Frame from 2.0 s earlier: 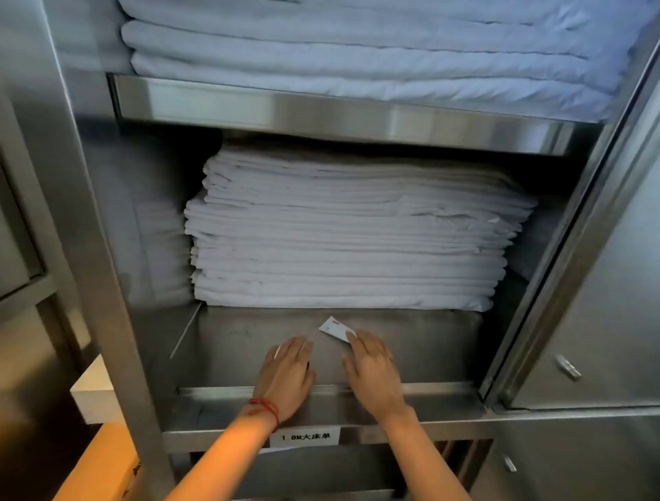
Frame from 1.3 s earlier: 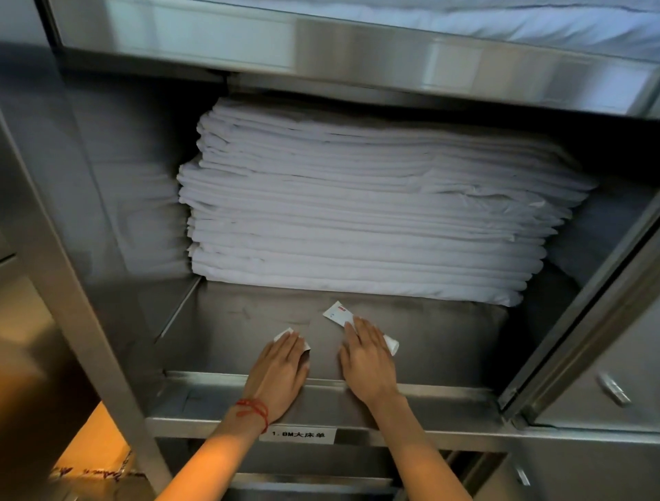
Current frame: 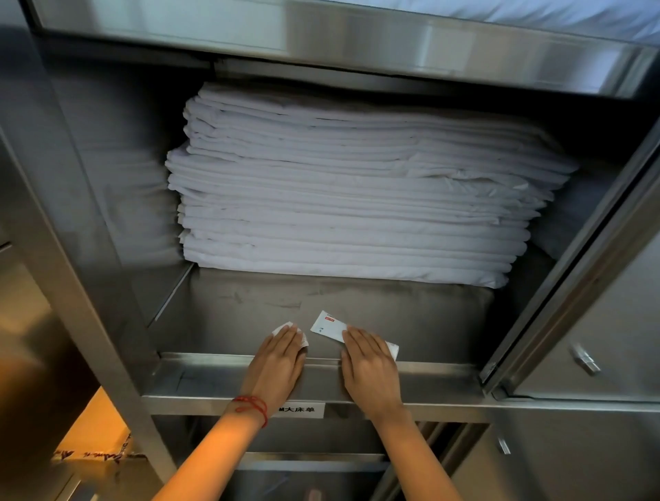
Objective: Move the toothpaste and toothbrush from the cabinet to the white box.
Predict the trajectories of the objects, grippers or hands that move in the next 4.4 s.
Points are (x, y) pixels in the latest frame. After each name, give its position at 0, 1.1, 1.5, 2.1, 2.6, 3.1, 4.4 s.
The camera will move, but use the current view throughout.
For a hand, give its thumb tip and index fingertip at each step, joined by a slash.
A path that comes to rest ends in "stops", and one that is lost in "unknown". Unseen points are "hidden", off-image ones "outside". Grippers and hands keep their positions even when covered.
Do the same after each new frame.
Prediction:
white and red toothpaste tube: (355, 337) (358, 353) (356, 353) (334, 332) (317, 319) (283, 334) hidden
small white sachet: (291, 335) (290, 348) (287, 349) (258, 331) (246, 331) (202, 373) hidden
left hand: (297, 368)/(295, 341) (288, 391)/(296, 357) (281, 387)/(292, 354) (255, 344)/(268, 330) (250, 347)/(255, 328) (216, 387)/(205, 370) unknown
right hand: (344, 361)/(346, 338) (349, 386)/(350, 352) (347, 384)/(349, 355) (332, 351)/(326, 331) (323, 334)/(309, 319) (279, 364)/(274, 338) unknown

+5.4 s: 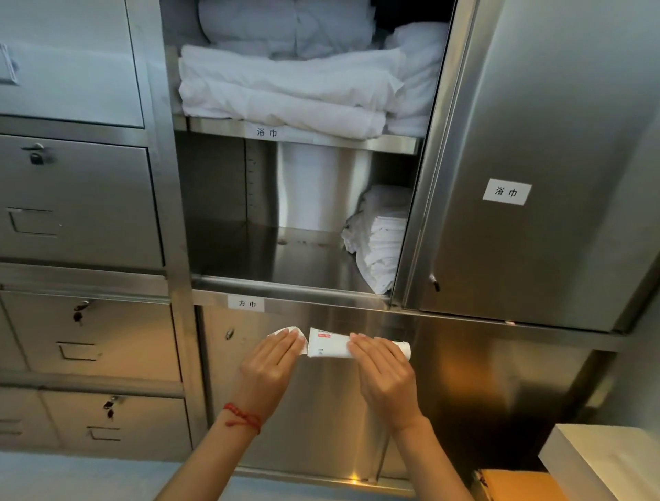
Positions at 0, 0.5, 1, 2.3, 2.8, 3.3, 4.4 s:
white and red toothpaste tube: (359, 346) (356, 313) (334, 284) (310, 263) stops
small white sachet: (292, 338) (297, 308) (285, 278) (276, 260) stops
left hand: (300, 352)/(300, 339) (300, 324)/(303, 306) (286, 304)/(289, 281) (277, 284)/(278, 263) (275, 273)/(280, 259) (275, 274)/(280, 261) (285, 263)/(288, 255)
right hand: (345, 365)/(348, 344) (346, 327)/(348, 310) (331, 296)/(327, 280) (307, 264)/(308, 261) (314, 273)/(306, 260) (315, 271)/(306, 258) (309, 275)/(307, 264)

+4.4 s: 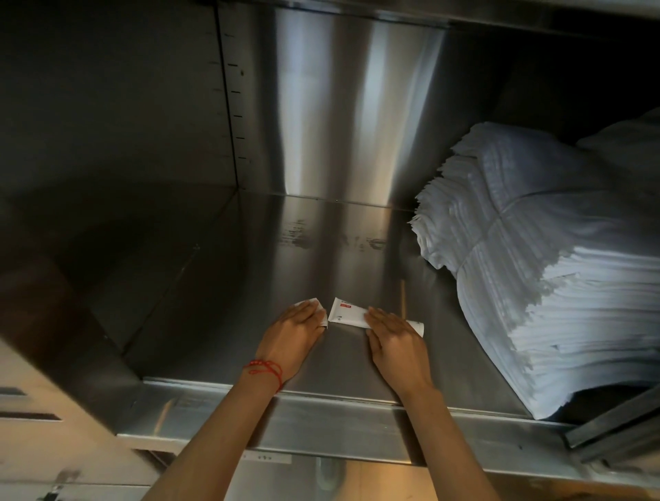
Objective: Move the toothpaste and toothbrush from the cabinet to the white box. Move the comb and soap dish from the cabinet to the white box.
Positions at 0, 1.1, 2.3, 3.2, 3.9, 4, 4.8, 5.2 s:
left hand: (324, 321)/(326, 295) (324, 349)/(329, 321) outside unknown
right hand: (372, 341)/(369, 319) (379, 341)/(383, 321) outside unknown

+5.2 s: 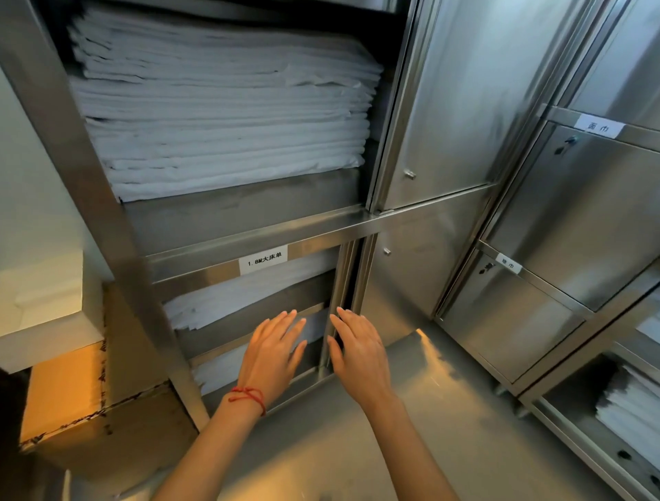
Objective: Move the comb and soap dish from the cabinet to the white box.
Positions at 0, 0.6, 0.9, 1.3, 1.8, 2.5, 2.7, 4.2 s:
left hand: (301, 344)/(298, 324) (285, 325)/(286, 300) (289, 311)/(284, 306) (298, 317)/(290, 315) (292, 342)/(285, 326) (284, 361)/(277, 354) (280, 367)/(274, 362) (262, 398)/(256, 383)
right hand: (331, 342)/(333, 318) (316, 312)/(315, 291) (315, 312)/(312, 294) (322, 315)/(316, 300) (314, 320)/(310, 315) (303, 364)/(298, 348) (297, 369)/(293, 355) (285, 381)/(282, 372)

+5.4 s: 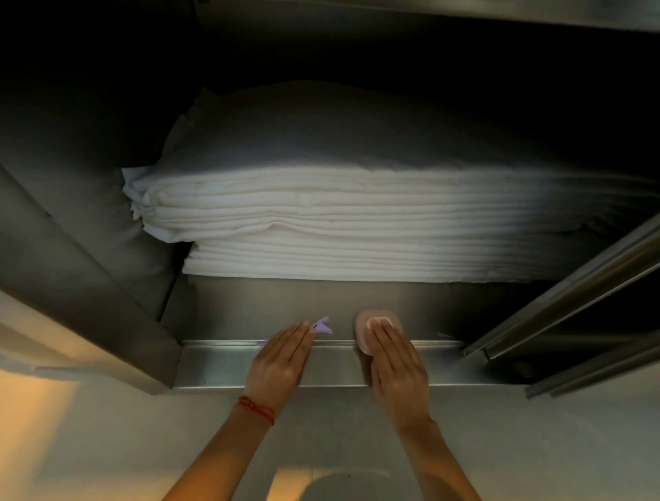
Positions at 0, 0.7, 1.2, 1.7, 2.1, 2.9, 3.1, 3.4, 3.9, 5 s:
purple hair clip: (299, 332) (294, 335) (298, 320) (302, 309) (304, 281) hidden hidden hidden hidden hidden
pink rounded soap dish: (377, 332) (376, 341) (380, 326) (411, 314) (509, 289) hidden hidden hidden hidden hidden
left hand: (302, 337)/(310, 329) (306, 336)/(310, 329) (307, 327)/(318, 315) (316, 313)/(324, 301) (327, 281)/(346, 271) unknown
right hand: (379, 343)/(375, 326) (377, 351)/(374, 334) (384, 336)/(378, 319) (408, 333)/(406, 308) (491, 344)/(496, 276) unknown

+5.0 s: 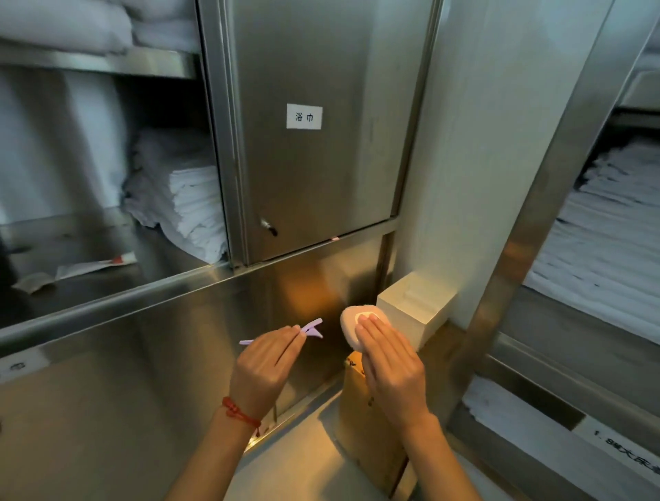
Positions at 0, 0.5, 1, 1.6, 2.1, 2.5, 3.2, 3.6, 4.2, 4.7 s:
purple hair clip: (285, 335) (234, 296) (179, 296) (76, 282) (13, 290) outside outside outside outside outside
pink rounded soap dish: (364, 327) (302, 277) (249, 268) (157, 261) (108, 267) (70, 273) (25, 273) (28, 281) (32, 286) (46, 283)
left hand: (304, 344)/(302, 332) (251, 302)/(248, 290) (201, 304)/(197, 291) (98, 292)/(95, 275) (43, 298)/(37, 285) (10, 306)/outside outside outside outside outside
right hand: (359, 341)/(359, 322) (304, 286)/(296, 274) (250, 279)/(245, 266) (163, 274)/(154, 257) (114, 282)/(102, 264) (79, 280)/(68, 268) (37, 275)/(25, 269) (45, 289)/(22, 275) (48, 303)/(24, 284) (55, 287)/(41, 283)

